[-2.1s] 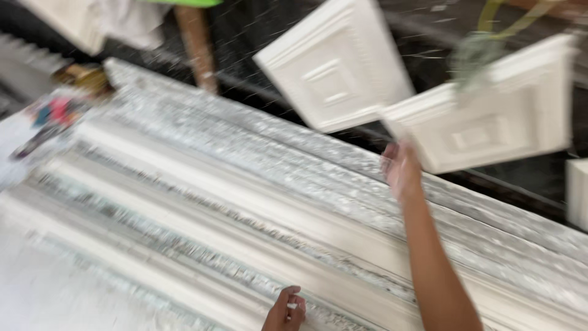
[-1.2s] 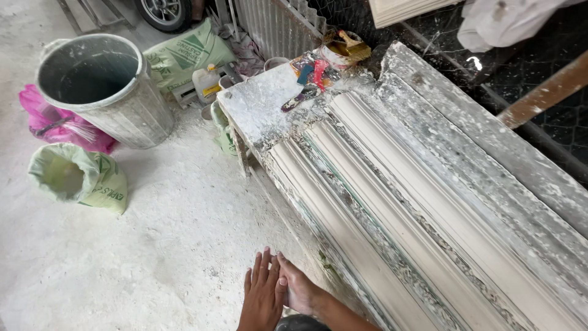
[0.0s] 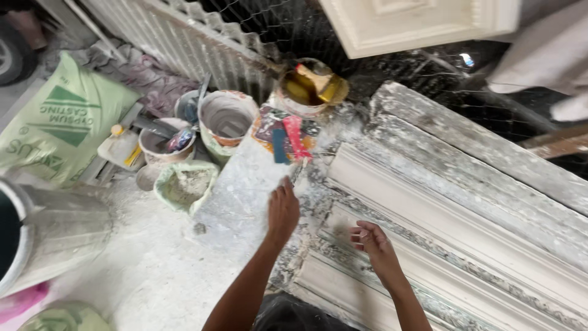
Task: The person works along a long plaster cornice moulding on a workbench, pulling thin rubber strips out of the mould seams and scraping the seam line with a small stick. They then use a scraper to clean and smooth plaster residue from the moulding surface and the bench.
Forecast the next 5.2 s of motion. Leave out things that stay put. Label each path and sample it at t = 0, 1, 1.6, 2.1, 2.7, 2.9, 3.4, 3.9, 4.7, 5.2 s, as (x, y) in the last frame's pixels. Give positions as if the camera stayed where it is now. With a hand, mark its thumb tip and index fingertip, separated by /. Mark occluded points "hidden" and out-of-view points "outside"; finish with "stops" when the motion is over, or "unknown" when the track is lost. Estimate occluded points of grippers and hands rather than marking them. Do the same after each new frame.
metal scraper with purple handle: (293, 177) (255, 189) (236, 184) (241, 191) (239, 177) (231, 180) (248, 192) (274, 201) (281, 200) (284, 204)
left hand: (292, 198)/(285, 177) (259, 193)/(247, 170) (228, 159)/(227, 156) (235, 163)/(237, 174) (216, 163)/(232, 169) (213, 169)/(216, 177) (216, 170)/(235, 168) (241, 160)/(238, 172) (181, 167)/(194, 177) (187, 174)/(204, 170)
right hand: (363, 232)/(355, 225) (260, 196)/(269, 195) (244, 194)/(257, 198) (246, 203)/(261, 208) (259, 197)/(262, 184) (249, 198)/(248, 183) (273, 218)/(262, 198) (288, 219)/(290, 206) (293, 216)/(297, 202) (297, 217)/(296, 208)

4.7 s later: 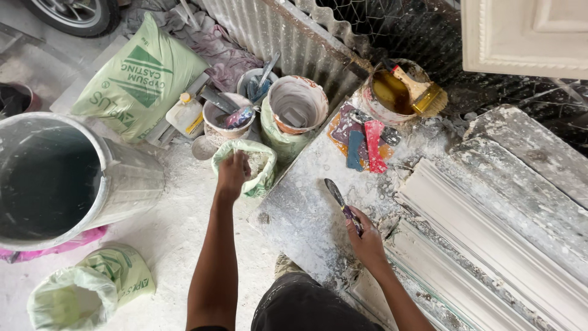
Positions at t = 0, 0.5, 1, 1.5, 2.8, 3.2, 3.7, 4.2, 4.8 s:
metal scraper with purple handle: (344, 206) (344, 210) (333, 226) (361, 219) (348, 195) (373, 205) (375, 203) (373, 198) (377, 196)
left hand: (242, 148)/(252, 159) (248, 157)/(263, 155) (305, 174)/(318, 170) (326, 191)/(326, 176) (352, 206)/(348, 202) (361, 220)/(362, 208) (365, 218)/(364, 213) (360, 211)/(361, 200) (361, 211)/(363, 203)
right hand: (347, 221)/(351, 206) (349, 222)/(348, 211) (338, 242)/(342, 228) (366, 235)/(365, 225) (384, 214)/(378, 209) (383, 180)/(384, 180) (383, 182)/(378, 185) (391, 181)/(385, 181) (402, 182)/(398, 186)

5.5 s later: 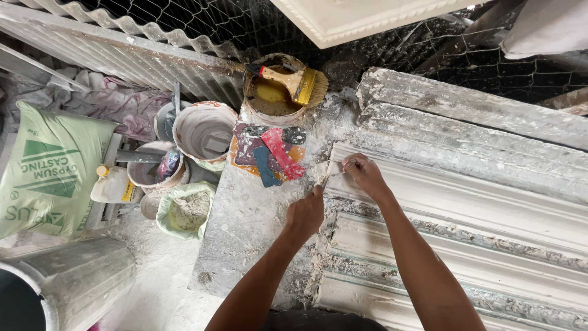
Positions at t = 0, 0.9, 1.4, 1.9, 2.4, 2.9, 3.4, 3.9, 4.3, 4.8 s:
metal scraper with purple handle: (324, 182) (325, 176) (328, 169) (324, 173) (323, 165) (321, 163) (318, 162) (305, 208) (293, 225) (354, 246)
left hand: (316, 203)/(314, 195) (316, 193)/(315, 186) (319, 182)/(318, 180) (313, 190)/(313, 183) (321, 180)/(318, 180) (326, 176)/(324, 175) (320, 173)/(312, 169) (307, 221)/(301, 209) (299, 240)/(293, 236) (338, 258)/(336, 245)
right hand: (340, 160)/(340, 165) (335, 155)/(338, 155) (335, 155)/(339, 154) (344, 162)/(341, 159) (344, 174)/(344, 169) (343, 173)/(343, 167) (347, 170)/(347, 168) (365, 159)/(360, 150) (337, 243)/(335, 240) (360, 267)/(358, 250)

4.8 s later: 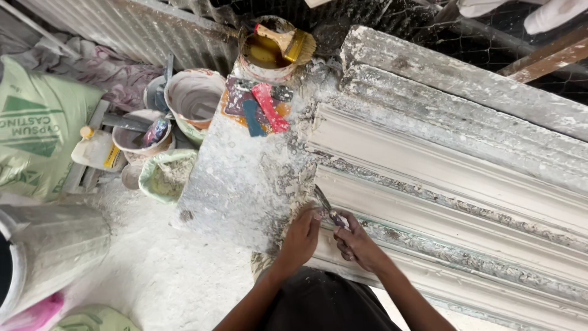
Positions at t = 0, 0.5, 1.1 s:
metal scraper with purple handle: (332, 211) (343, 224) (330, 212)
left hand: (316, 217)/(315, 206) (336, 243)/(322, 222) (336, 221)/(328, 210)
right hand: (336, 230)/(335, 216) (354, 231)/(345, 226) (354, 218)/(351, 224)

